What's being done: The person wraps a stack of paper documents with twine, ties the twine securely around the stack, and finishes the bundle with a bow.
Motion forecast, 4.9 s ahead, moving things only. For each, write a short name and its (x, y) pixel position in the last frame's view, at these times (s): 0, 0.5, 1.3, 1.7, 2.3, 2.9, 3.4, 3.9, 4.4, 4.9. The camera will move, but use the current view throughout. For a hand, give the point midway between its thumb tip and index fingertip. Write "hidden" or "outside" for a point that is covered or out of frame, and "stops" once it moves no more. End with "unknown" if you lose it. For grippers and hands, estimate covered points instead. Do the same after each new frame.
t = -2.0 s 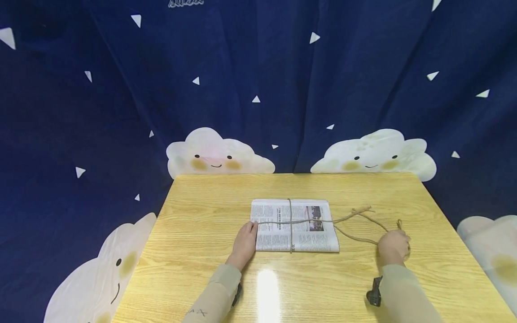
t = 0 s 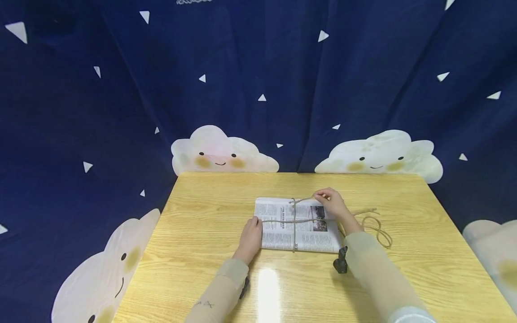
brown twine: (325, 220) (311, 220) (305, 220) stops
right hand: (317, 195) (307, 200) (299, 201) (304, 202) (299, 199) (291, 204) (292, 214) (293, 218) (302, 216) (307, 236)

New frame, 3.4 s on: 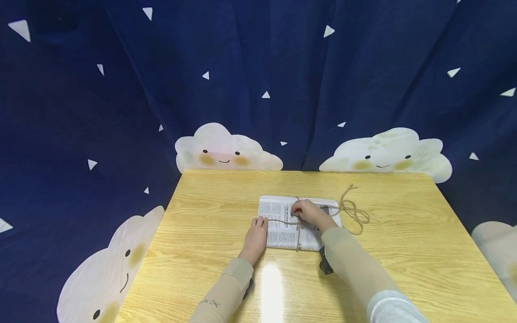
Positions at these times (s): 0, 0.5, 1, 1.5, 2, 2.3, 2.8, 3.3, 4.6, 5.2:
left hand: (266, 223) (267, 222) (267, 223) (267, 223) (266, 223) (267, 223) (267, 223) (266, 223) (318, 247) (326, 264)
right hand: (295, 213) (296, 217) (305, 215) (310, 235) (330, 262) (340, 275) (358, 279) (359, 272) (333, 217) (329, 208)

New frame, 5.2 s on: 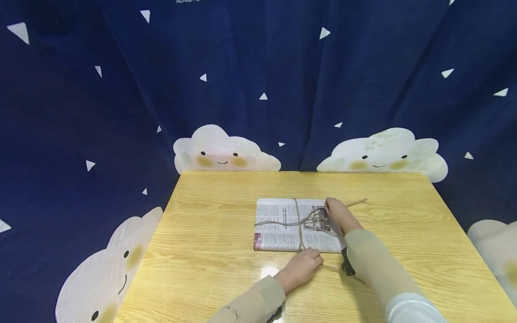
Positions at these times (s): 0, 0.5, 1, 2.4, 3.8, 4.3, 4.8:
brown twine: (305, 222) (304, 222) (303, 222) (297, 215) (295, 216) (297, 214) (298, 212)
left hand: (324, 263) (312, 256) (311, 252) (277, 228) (270, 215) (263, 212) (250, 213)
right hand: (327, 208) (321, 205) (321, 207) (328, 231) (326, 225) (339, 214) (345, 220)

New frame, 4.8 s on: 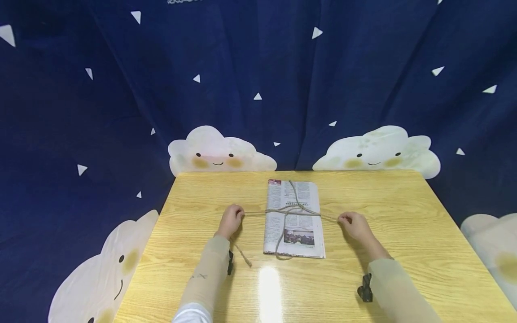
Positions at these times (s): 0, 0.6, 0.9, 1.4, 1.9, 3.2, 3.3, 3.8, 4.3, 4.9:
left hand: (246, 213) (237, 216) (245, 212) (271, 216) (272, 214) (253, 214) (257, 213) (271, 219) (274, 222) (271, 217)
right hand: (341, 218) (342, 224) (338, 221) (320, 218) (325, 217) (330, 219) (328, 219) (320, 222) (319, 216) (324, 221)

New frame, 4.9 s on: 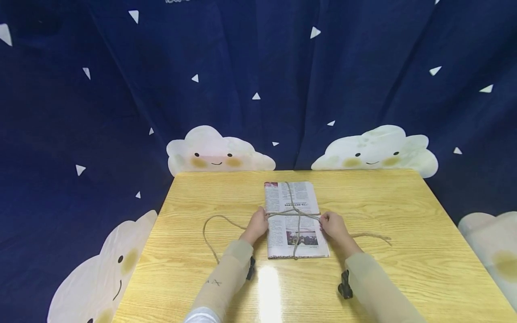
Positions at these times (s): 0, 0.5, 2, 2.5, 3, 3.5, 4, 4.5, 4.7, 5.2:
right hand: (323, 220) (321, 219) (316, 220) (317, 222) (317, 221) (318, 221) (322, 221) (332, 211) (340, 210) (331, 202)

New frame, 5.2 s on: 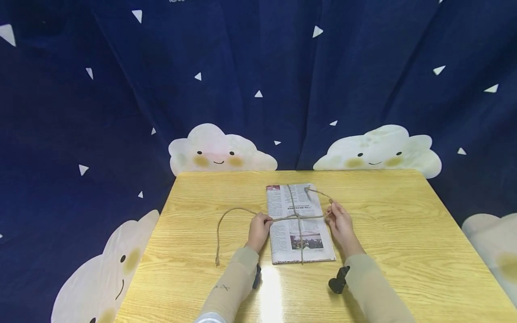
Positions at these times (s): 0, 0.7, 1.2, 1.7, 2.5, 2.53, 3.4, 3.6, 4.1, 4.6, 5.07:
left hand: (275, 221) (275, 221) (275, 221) (275, 221) (268, 219) (266, 219) (232, 226) (240, 214) (269, 205) (285, 205) (286, 206)
right hand: (333, 202) (315, 206) (315, 210) (313, 206) (309, 214) stops

